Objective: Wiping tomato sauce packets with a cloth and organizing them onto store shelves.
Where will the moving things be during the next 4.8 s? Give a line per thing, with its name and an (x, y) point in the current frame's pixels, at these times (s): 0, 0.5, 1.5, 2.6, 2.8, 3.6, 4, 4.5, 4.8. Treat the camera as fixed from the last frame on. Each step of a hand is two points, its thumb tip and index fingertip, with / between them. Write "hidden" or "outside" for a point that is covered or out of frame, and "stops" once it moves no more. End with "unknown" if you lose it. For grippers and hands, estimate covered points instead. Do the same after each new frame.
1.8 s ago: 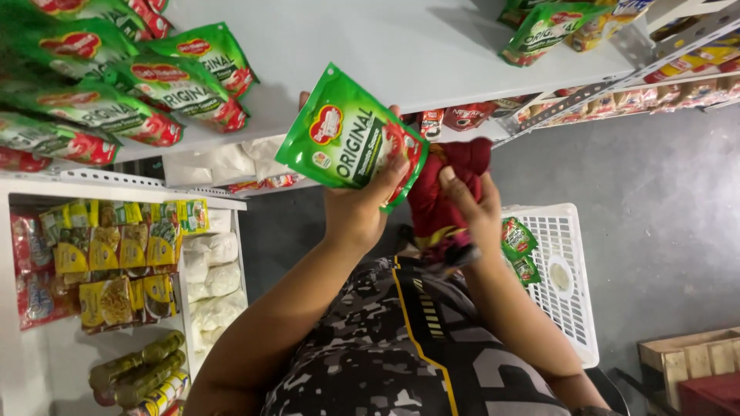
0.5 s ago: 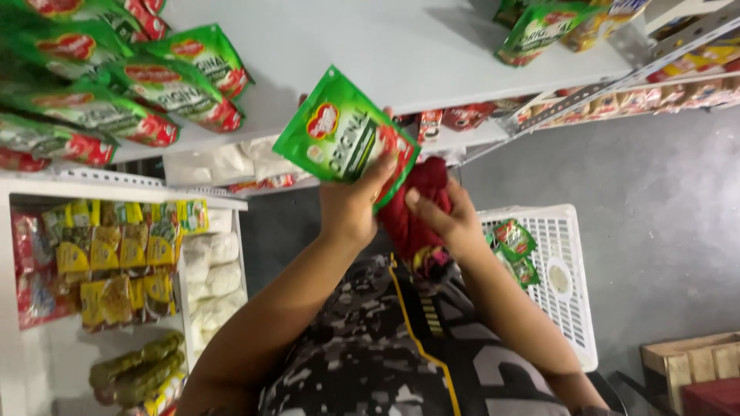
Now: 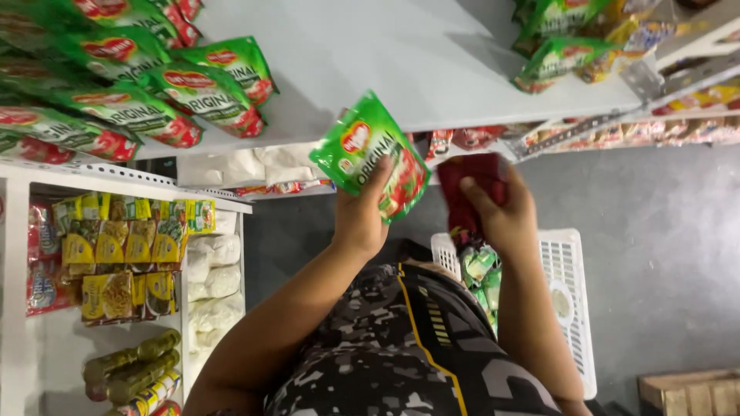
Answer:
dark red cloth: (468, 194) (466, 159) (447, 28) (355, 72) (372, 67) (504, 343) (499, 373) (472, 371) (475, 363)
green tomato sauce pouch: (371, 158) (414, 191) (411, 32) (312, 82) (310, 77) hidden hidden hidden hidden
left hand: (393, 159)/(375, 137) (364, 162)/(424, 159) outside outside (162, 3)/outside (435, 316)/(437, 307) (474, 323)/(473, 319) (446, 321)/(454, 311) (454, 313)/(453, 311)
right hand: (459, 185)/(476, 171) (451, 158)/(469, 120) (441, 9)/outside (314, 67)/(332, 37) (334, 58)/(354, 29) (505, 322)/(518, 318) (506, 358)/(513, 361) (474, 359)/(478, 351) (477, 354)/(479, 345)

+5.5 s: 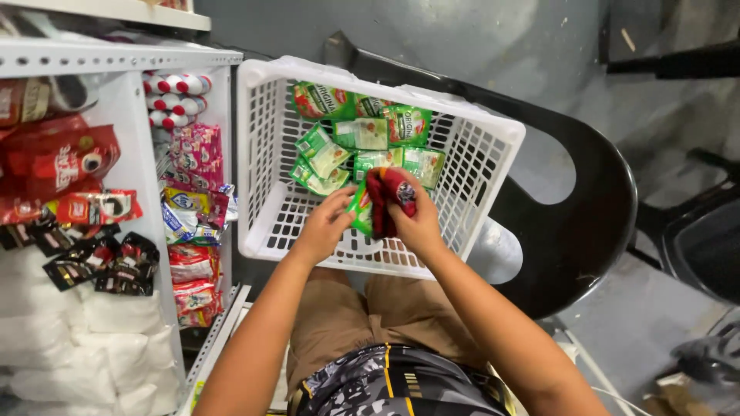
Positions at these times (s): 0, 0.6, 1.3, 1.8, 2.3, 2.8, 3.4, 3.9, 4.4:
dark red cloth: (390, 196) (396, 318) outside outside outside outside outside outside outside
green tomato sauce pouch: (362, 209) (344, 268) (219, 406) outside outside outside outside outside outside
left hand: (354, 214)/(357, 212) (273, 290)/(300, 268) outside outside outside outside outside outside outside
right hand: (387, 203)/(393, 167) (374, 320)/(412, 260) outside outside outside outside outside outside outside

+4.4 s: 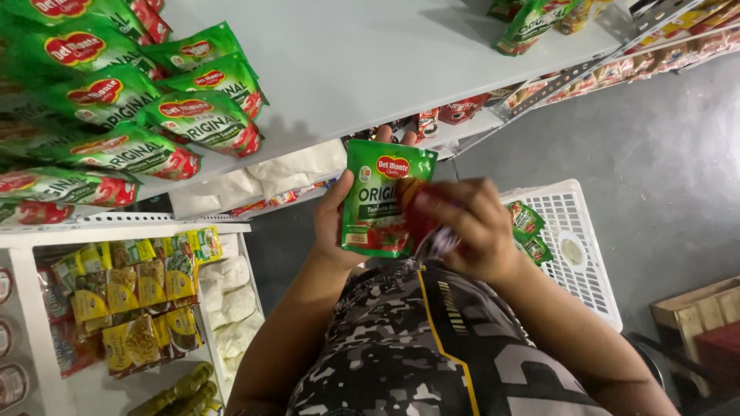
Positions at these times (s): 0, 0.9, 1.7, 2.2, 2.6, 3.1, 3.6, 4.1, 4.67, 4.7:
dark red cloth: (429, 220) (408, 275) (437, 237) (404, 260) (388, 261) (407, 233) (430, 180) (424, 203) (428, 219) (437, 207)
green tomato sauce pouch: (385, 198) (362, 181) (365, 183) (382, 198) (402, 203) (408, 199) (391, 202) (389, 211) stops
left hand: (349, 171)/(386, 128) (323, 153)/(359, 104) (324, 157)/(359, 104) (343, 177)/(377, 120) (337, 164)/(400, 126) (342, 162)/(417, 135) (344, 159)/(412, 150) (359, 192)/(403, 141) (364, 199)/(389, 134) (364, 201)/(388, 134)
right hand: (434, 255)/(416, 198) (411, 283)/(395, 267) (425, 255)/(421, 225) (395, 274)/(386, 255) (378, 285)/(366, 250) (422, 259)/(392, 230) (432, 179)/(420, 153) (421, 224)/(411, 182) (421, 233)/(420, 194) (429, 221)/(430, 181)

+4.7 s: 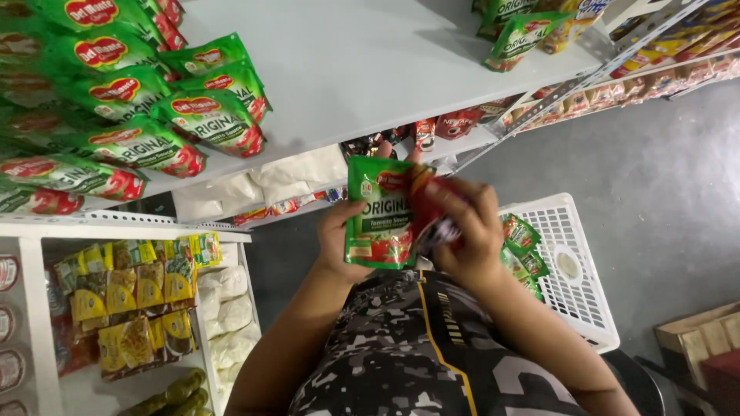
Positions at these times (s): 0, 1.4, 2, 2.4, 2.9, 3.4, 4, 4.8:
dark red cloth: (434, 211) (396, 249) (392, 245) (390, 269) (402, 221) (377, 268) (387, 261) (381, 263)
green tomato sauce pouch: (383, 211) (396, 200) (375, 186) (349, 218) (302, 252) (255, 274) (265, 273) (271, 243)
left hand: (363, 204)/(388, 142) (342, 185)/(408, 168) (341, 191)/(386, 200) (299, 223)/(362, 175) (254, 287)/(262, 214) (255, 290)/(222, 236) (280, 279)/(238, 223) (293, 242)/(251, 200)
right hand: (425, 225)/(427, 186) (405, 253)/(393, 224) (402, 264)/(388, 226) (399, 278)/(380, 247) (402, 232)/(409, 201) (367, 259)/(372, 240) (376, 262)/(374, 242) (362, 257)/(366, 235)

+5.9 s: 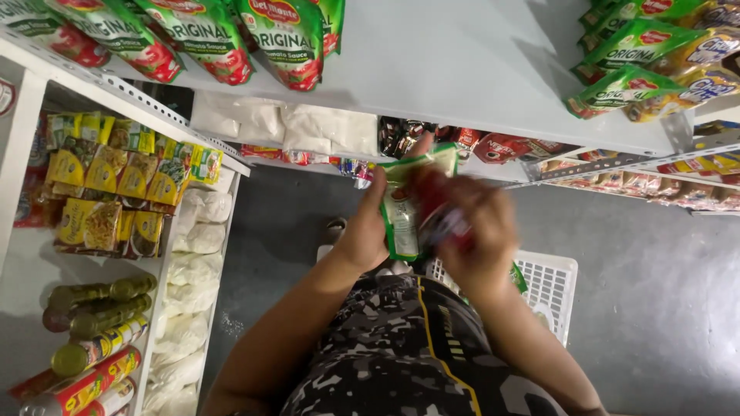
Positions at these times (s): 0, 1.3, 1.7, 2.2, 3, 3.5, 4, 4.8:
dark red cloth: (439, 210) (481, 161) (418, 178) (466, 190) (462, 189) (438, 223) (497, 192) (446, 126)
green tomato sauce pouch: (410, 202) (435, 164) (437, 145) (427, 174) (421, 186) (435, 157) (442, 146) (390, 60)
left hand: (384, 154)/(435, 160) (404, 105)/(457, 94) (397, 98)/(452, 90) (402, 112)/(456, 110) (397, 130)/(445, 121) (405, 107)/(450, 95) (399, 104)/(436, 79) (431, 76)/(364, 19)
right hand: (433, 224)/(442, 188) (464, 174)/(484, 149) (422, 186)/(438, 151) (451, 204)/(469, 169) (450, 210)/(463, 177) (429, 245)/(445, 201) (485, 194)/(509, 171) (436, 100)/(443, 78)

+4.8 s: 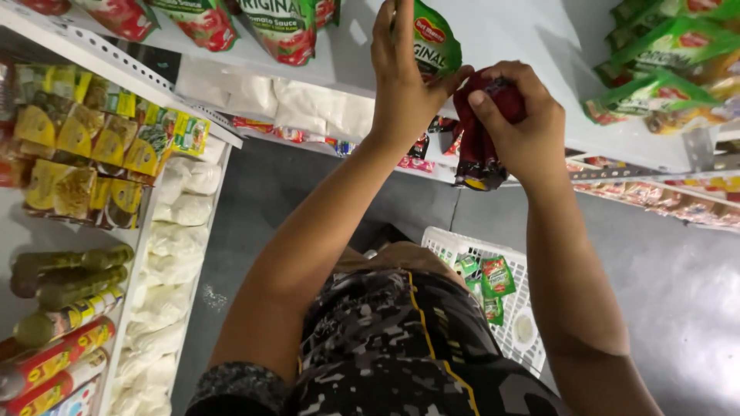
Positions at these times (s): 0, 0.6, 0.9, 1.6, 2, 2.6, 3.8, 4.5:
dark red cloth: (483, 129) (483, 90) (481, 70) (449, 11) (447, 10) (450, 6) (513, 302) (435, 337)
green tomato sauce pouch: (430, 46) outside outside outside outside outside hidden hidden
left hand: (470, 70)/outside (445, 41)/outside (442, 45)/outside (436, 60)/outside (438, 52)/outside (439, 54)/outside (507, 301)/(535, 298) (419, 319)/(425, 311)
right hand: (477, 100)/(489, 77) (453, 37)/(469, 23) (457, 7)/(475, 12) outside outside outside (509, 292)/(535, 291) (434, 335)/(447, 332)

